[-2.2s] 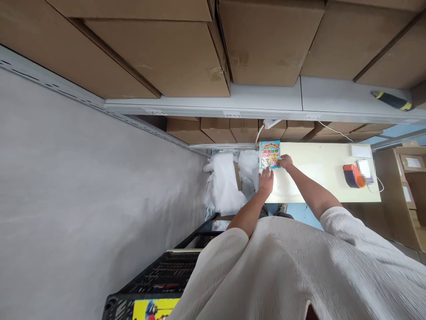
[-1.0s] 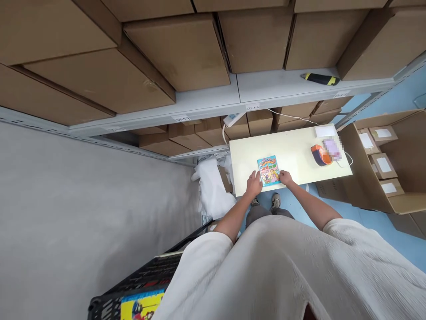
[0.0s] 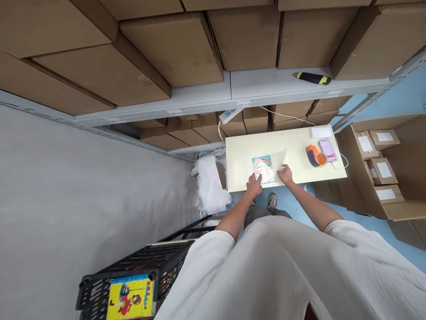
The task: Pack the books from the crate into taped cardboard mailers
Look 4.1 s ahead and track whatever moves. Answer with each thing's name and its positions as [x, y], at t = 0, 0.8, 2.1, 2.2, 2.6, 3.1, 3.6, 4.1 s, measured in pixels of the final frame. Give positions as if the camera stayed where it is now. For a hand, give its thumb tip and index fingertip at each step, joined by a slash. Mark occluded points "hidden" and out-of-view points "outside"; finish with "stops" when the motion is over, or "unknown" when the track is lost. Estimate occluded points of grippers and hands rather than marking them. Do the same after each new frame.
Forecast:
small colorful blue picture book: [264, 170] [263, 169] [266, 163] [261, 165] [258, 166] [259, 167] [274, 163] [257, 167]
translucent white foam wrapping sheet: [277, 164] [263, 169] [265, 164] [260, 165] [256, 167] [258, 168] [272, 163] [257, 167]
left hand: [261, 187]/[260, 175] [258, 182]/[263, 174] [272, 171]/[269, 170] [267, 173]/[266, 172] [254, 175]/[253, 171] [255, 179]/[253, 172] [273, 176]/[272, 171] [254, 172]/[250, 168]
right hand: [279, 172]/[281, 166] [271, 173]/[268, 170] [272, 160]/[271, 167] [268, 161]/[267, 168] [265, 168]/[265, 171] [267, 172]/[269, 172] [279, 166]/[281, 167] [266, 169]/[266, 170]

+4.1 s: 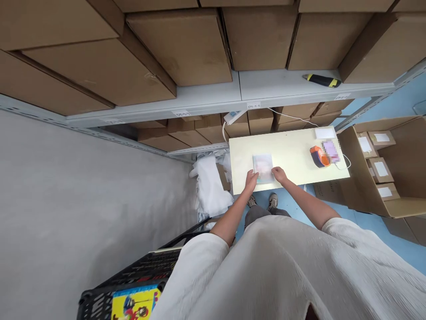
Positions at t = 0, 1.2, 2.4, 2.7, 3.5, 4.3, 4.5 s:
small colorful blue picture book: [263, 168] [257, 170] [239, 156] [237, 153] [241, 150] stops
translucent white foam wrapping sheet: [263, 168] [257, 170] [239, 156] [237, 153] [241, 150] stops
left hand: [260, 173]/[255, 169] [249, 171]/[248, 170] [242, 173]/[242, 166] [240, 171]/[239, 164] [241, 172]/[239, 163] [246, 209]/[236, 200] [237, 239]/[223, 232]
right hand: [271, 169]/[271, 171] [267, 170]/[267, 170] [251, 162]/[251, 161] [248, 157]/[249, 156] [254, 162]/[253, 160] [250, 193]/[247, 193] [235, 221]/[232, 221]

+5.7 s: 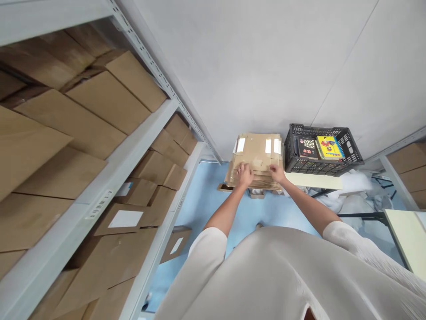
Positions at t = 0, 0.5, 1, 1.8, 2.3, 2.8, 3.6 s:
cardboard mailer with white labels: [255, 153] [254, 153] [260, 146] [386, 195] outside outside outside
left hand: [250, 172]/[249, 165] [243, 170]/[240, 164] [250, 163]/[242, 154] [352, 194]/[358, 187] [398, 231]/[408, 231] [418, 243]/[425, 247] [425, 247]/[425, 247]
right hand: [269, 170]/[268, 167] [265, 166]/[266, 163] [278, 162]/[277, 159] [394, 222]/[390, 216] outside outside outside

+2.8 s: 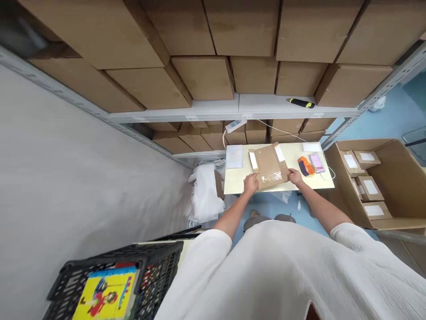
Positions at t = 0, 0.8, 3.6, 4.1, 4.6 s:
cardboard mailer with white labels: [269, 166] [270, 157] [270, 143] [273, 144] [273, 145]
left hand: [256, 181]/[258, 173] [258, 172]/[259, 168] unknown
right hand: [289, 174]/[285, 171] [286, 166]/[284, 165] [285, 144]/[283, 141] [282, 151]/[283, 142] [282, 145]/[283, 148]

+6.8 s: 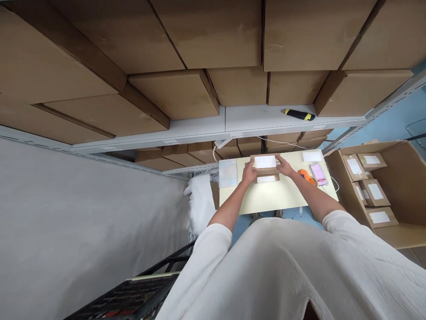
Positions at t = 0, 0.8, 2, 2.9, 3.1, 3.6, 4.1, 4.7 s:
cardboard mailer with white labels: [266, 167] [265, 174] [265, 173] [267, 173] [267, 173] [268, 176] stops
orange and blue tape dispenser: [307, 178] [307, 178] [291, 163] [280, 163] [283, 164] [284, 165] [284, 165] [280, 164]
left hand: [258, 169]/[254, 159] [268, 180]/[270, 172] [265, 178]/[269, 173] [259, 178]/[264, 173] [259, 175]/[263, 171] [271, 164]/[273, 159] [274, 165]/[272, 155] [272, 166]/[270, 154]
right hand: [276, 167]/[274, 157] [285, 175]/[283, 167] [297, 165]/[293, 165] [280, 172]/[286, 165] [285, 173]/[288, 166] [285, 173]/[288, 166] stops

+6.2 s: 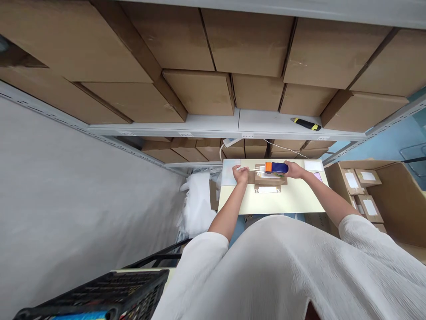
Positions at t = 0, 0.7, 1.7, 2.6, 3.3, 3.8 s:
orange and blue tape dispenser: [276, 168] [274, 168] [273, 167] [285, 169] [303, 175] [293, 174]
left hand: [249, 168]/[241, 165] [252, 172]/[246, 169] [258, 175]/[258, 163] [261, 179]/[263, 167] stops
right hand: [279, 176]/[282, 169] [277, 174]/[280, 168] [277, 174]/[279, 168] [294, 176]/[292, 170] [312, 180]/[310, 175] [303, 179]/[298, 174]

